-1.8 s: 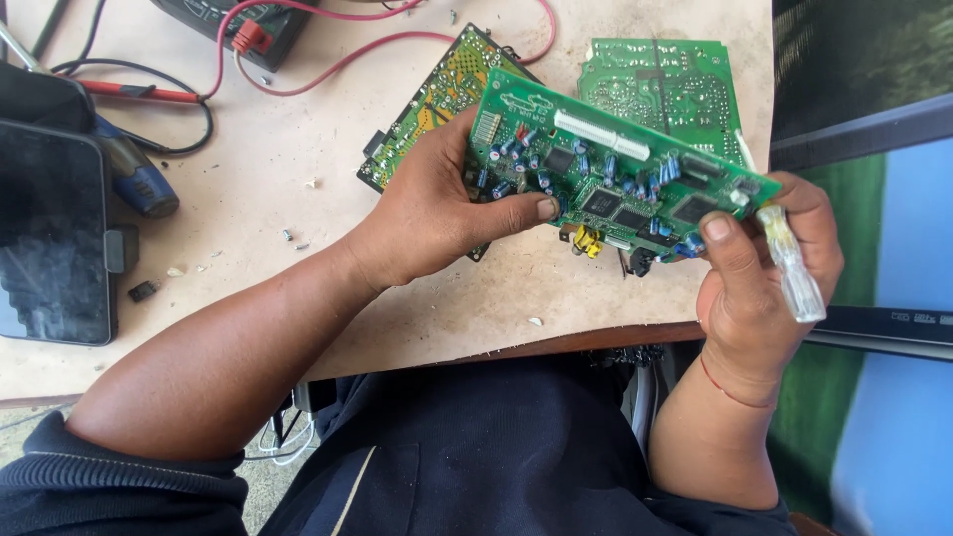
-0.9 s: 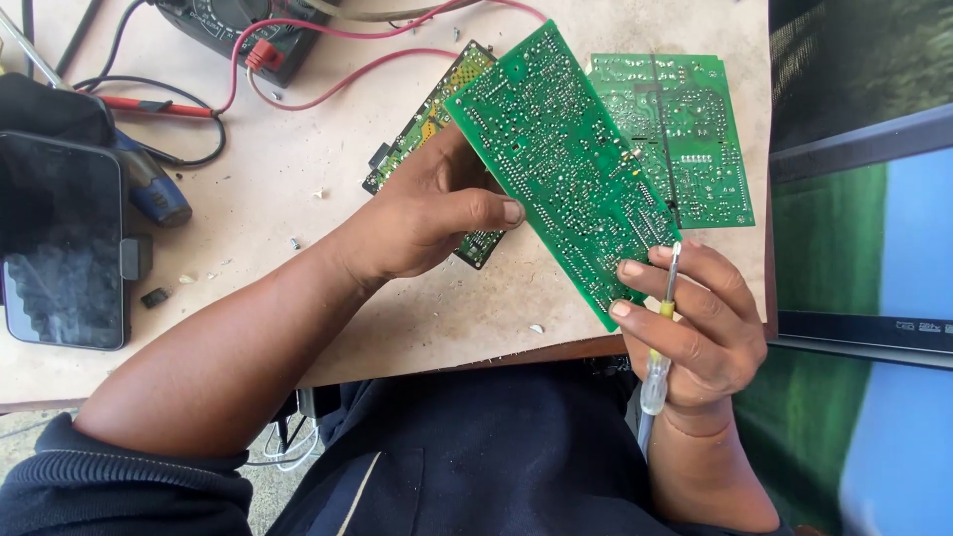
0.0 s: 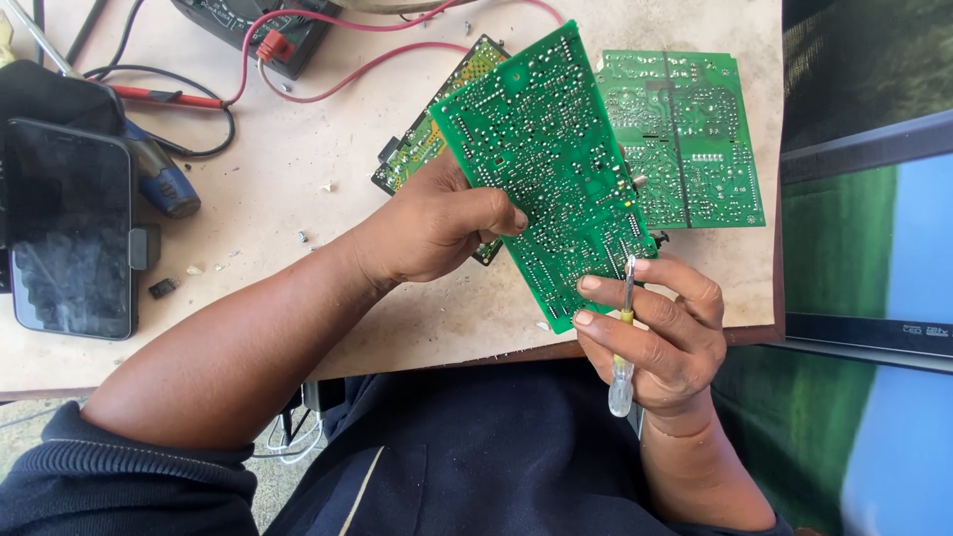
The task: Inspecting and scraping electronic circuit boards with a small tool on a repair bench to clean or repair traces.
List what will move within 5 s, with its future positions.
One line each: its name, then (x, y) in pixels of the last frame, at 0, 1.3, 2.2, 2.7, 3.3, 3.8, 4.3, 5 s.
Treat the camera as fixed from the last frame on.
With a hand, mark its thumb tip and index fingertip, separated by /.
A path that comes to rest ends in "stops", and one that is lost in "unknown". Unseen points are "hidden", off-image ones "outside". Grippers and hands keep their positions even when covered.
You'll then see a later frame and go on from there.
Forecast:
green circuit board with chips and yellow connector: (545, 176) (551, 199) (534, 194) (536, 189) (498, 239) (488, 247) stops
clear-handled tester screwdriver: (624, 335) (725, 294) (600, 259) (663, 220) (642, 282) (615, 284) (599, 286) (599, 283)
left hand: (508, 227)/(533, 206) (544, 164)/(515, 112) (534, 161)/(522, 121) (539, 168)/(527, 115) (541, 199)/(549, 115) (542, 208)/(549, 131) (540, 206)/(545, 149) (539, 206)/(546, 147)
right hand: (567, 308)/(572, 323) (657, 308)/(726, 245) (573, 230)/(580, 214) (614, 202)/(629, 184) (590, 260)/(605, 251) (568, 262)/(578, 252) (550, 258)/(567, 258) (550, 254)/(568, 254)

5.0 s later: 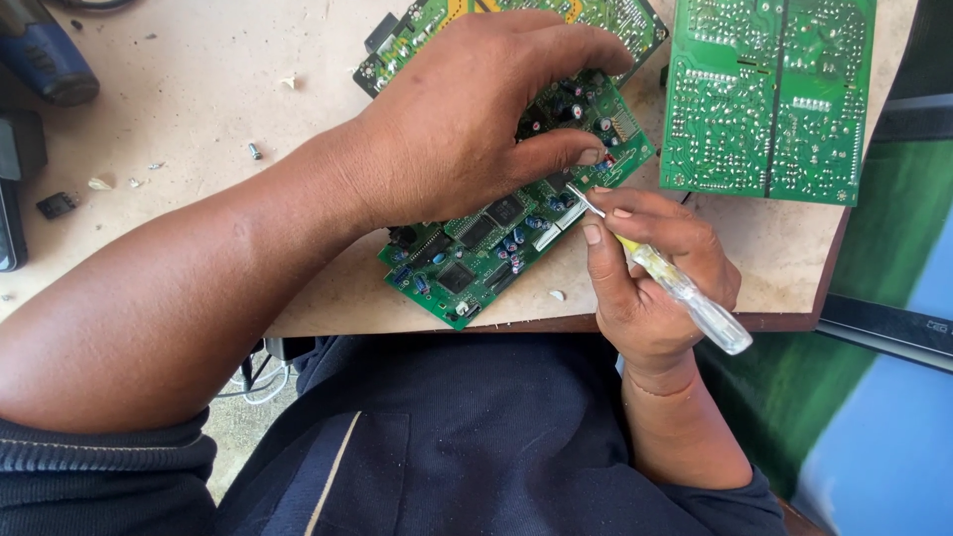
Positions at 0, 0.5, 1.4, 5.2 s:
clear-handled tester screwdriver: (658, 268) (663, 271) (656, 277) (588, 244)
right hand: (597, 219)/(623, 224) (599, 222)/(627, 229) (597, 223)/(622, 231) (531, 209)/(559, 204)

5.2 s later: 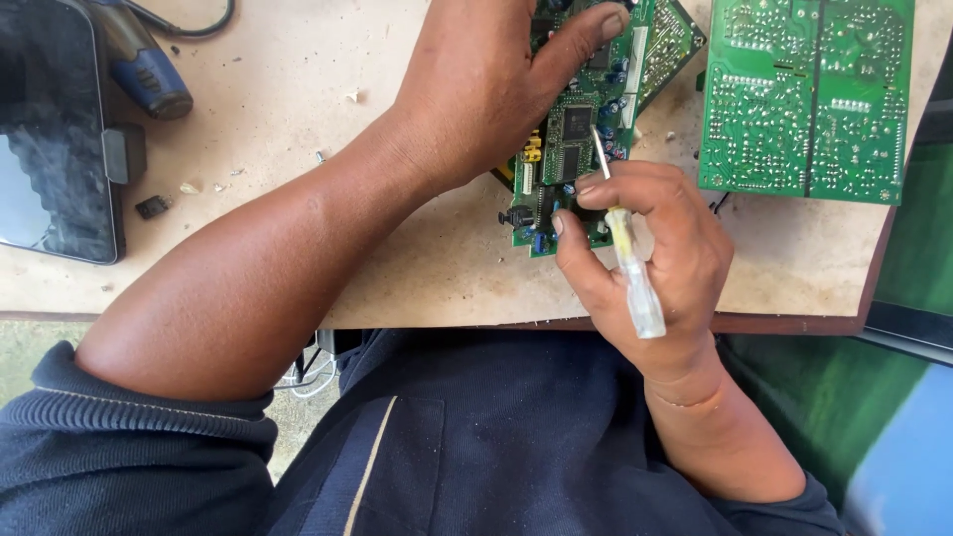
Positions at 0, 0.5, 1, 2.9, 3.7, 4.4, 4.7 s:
clear-handled tester screwdriver: (622, 238) (611, 231) (589, 230) (652, 293) (627, 279) (637, 283) (628, 277)
right hand: (567, 206)/(595, 200) (574, 211)/(599, 194) (579, 222)/(580, 192) (605, 267)/(617, 251) (590, 258)/(599, 235) (601, 264)/(609, 245) (592, 256)/(605, 239)

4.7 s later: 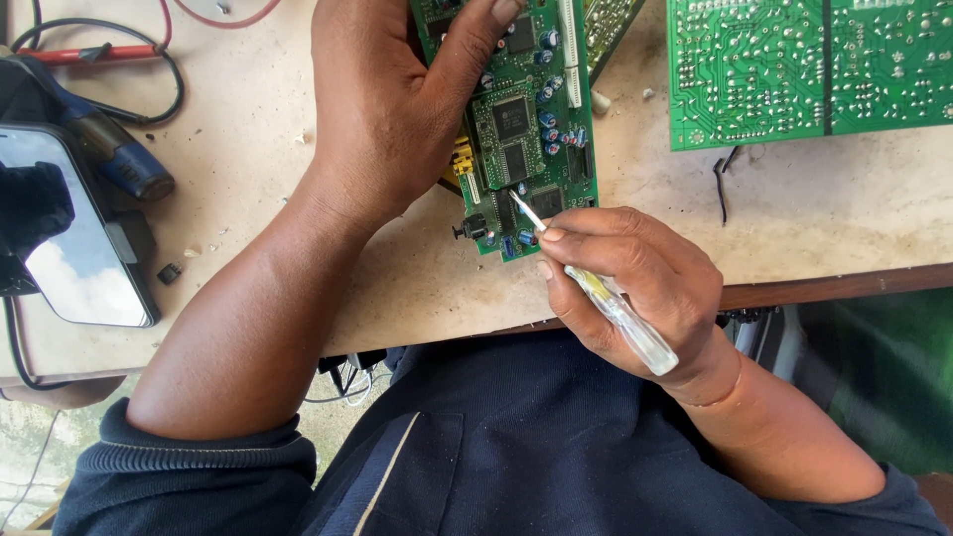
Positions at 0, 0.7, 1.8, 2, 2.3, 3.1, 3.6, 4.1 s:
left hand: outside/(458, 25) outside/(472, 11) outside/(470, 9) outside/(466, 16) outside/(467, 15) outside/(466, 8) outside outside

